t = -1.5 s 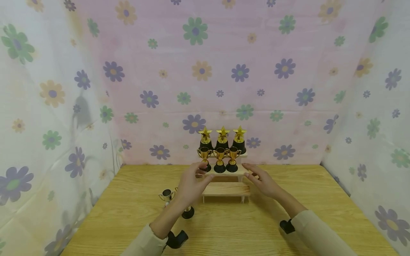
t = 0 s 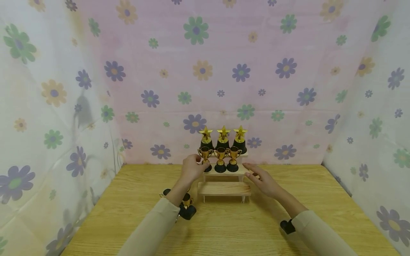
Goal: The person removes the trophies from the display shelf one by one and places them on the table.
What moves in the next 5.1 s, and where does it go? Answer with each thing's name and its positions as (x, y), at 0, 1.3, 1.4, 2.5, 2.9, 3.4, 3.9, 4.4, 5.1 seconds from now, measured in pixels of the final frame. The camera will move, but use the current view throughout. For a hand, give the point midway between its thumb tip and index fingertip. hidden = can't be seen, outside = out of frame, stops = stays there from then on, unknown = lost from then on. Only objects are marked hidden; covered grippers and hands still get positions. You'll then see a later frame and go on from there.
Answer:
small gold cup trophy: (206, 159) (204, 160) (203, 160) (210, 165) (215, 170) (219, 172) (226, 175) (229, 180) (236, 186)
left hand: (201, 162) (202, 162) (201, 161) (209, 168) (214, 173) (219, 176) (225, 178) (228, 183) (235, 189)

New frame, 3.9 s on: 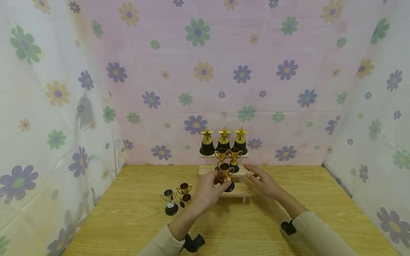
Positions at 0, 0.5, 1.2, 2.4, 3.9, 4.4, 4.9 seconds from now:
small gold cup trophy: (227, 176) (230, 181) (237, 187) (249, 194) (257, 206) (260, 210) (261, 211)
left hand: (226, 179) (229, 184) (236, 190) (248, 197) (254, 210) (257, 214) (258, 216)

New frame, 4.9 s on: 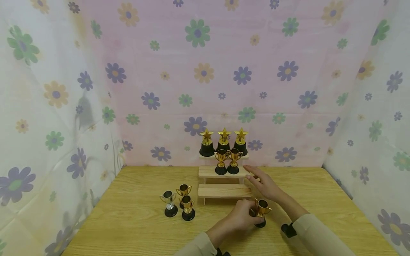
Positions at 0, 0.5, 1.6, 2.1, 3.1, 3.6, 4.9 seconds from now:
left hand: (259, 218) (251, 209) (220, 181) (218, 168) stops

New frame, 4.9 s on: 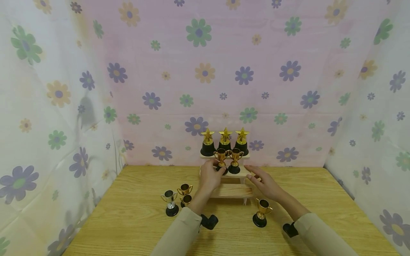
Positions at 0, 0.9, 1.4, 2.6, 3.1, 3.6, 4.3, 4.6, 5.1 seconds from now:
small gold cup trophy: (221, 161) (221, 162) (224, 164) (234, 178) (237, 185) (241, 195) (248, 207) (253, 214) (260, 225)
left hand: (219, 165) (219, 167) (221, 168) (230, 182) (233, 189) (237, 201) (243, 214) (248, 220) (254, 230)

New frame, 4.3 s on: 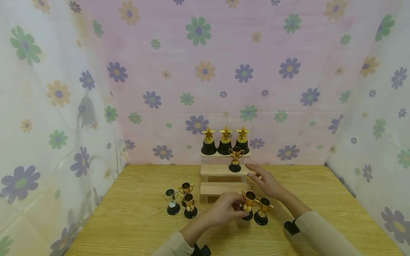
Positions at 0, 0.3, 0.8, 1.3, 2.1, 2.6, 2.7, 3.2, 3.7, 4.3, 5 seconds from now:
small gold cup trophy: (249, 205) (254, 212) (261, 222) (265, 227) (270, 230) stops
left hand: (244, 212) (249, 218) (255, 228) (259, 232) (264, 235) (262, 235) (260, 233) (246, 214) (239, 207) (233, 189) (229, 169)

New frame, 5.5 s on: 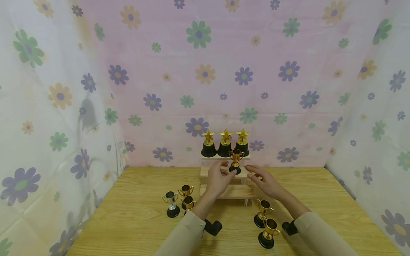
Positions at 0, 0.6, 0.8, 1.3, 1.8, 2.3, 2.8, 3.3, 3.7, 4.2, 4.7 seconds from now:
small gold cup trophy: (236, 161) (236, 161) (236, 161) (236, 162) (236, 161) (236, 161) (234, 161) (232, 162) (231, 163) (233, 166) (234, 170)
left hand: (229, 166) (230, 164) (231, 165) (232, 164) (232, 163) (232, 164) (231, 163) (230, 164) (229, 165) (230, 169) (232, 173)

